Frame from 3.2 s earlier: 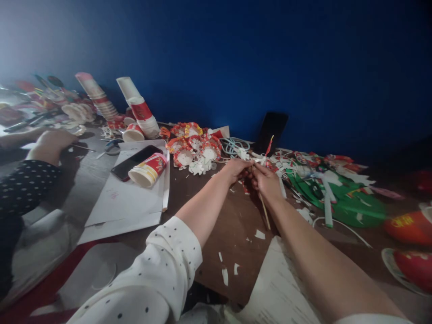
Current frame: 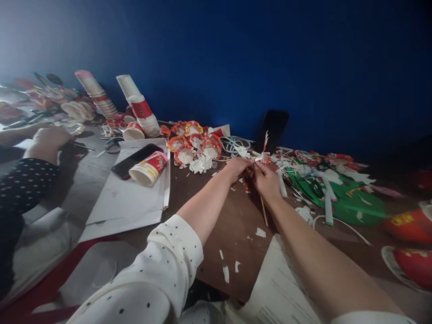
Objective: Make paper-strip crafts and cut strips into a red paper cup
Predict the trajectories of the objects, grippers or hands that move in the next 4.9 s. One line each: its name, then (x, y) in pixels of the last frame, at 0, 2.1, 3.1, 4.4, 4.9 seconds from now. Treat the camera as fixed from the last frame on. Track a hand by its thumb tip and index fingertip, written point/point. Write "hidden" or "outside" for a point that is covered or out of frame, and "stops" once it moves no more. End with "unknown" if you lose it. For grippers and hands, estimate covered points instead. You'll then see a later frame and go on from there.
right hand: (255, 166)/(252, 161) (253, 167)/(252, 160) (254, 166)/(257, 170) (252, 164)/(254, 169) (249, 167)/(252, 168)

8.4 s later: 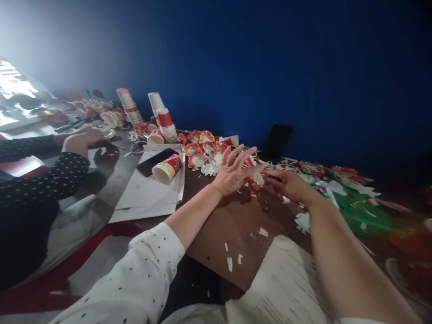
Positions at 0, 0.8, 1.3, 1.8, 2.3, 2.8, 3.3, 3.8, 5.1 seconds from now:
left hand: (248, 174)/(261, 166) (254, 169)/(252, 168) unknown
right hand: (265, 180)/(258, 174) (273, 173)/(269, 165) (270, 166)/(266, 168) (264, 170)/(264, 167) (262, 171)/(264, 167) (265, 168)/(264, 169) stops

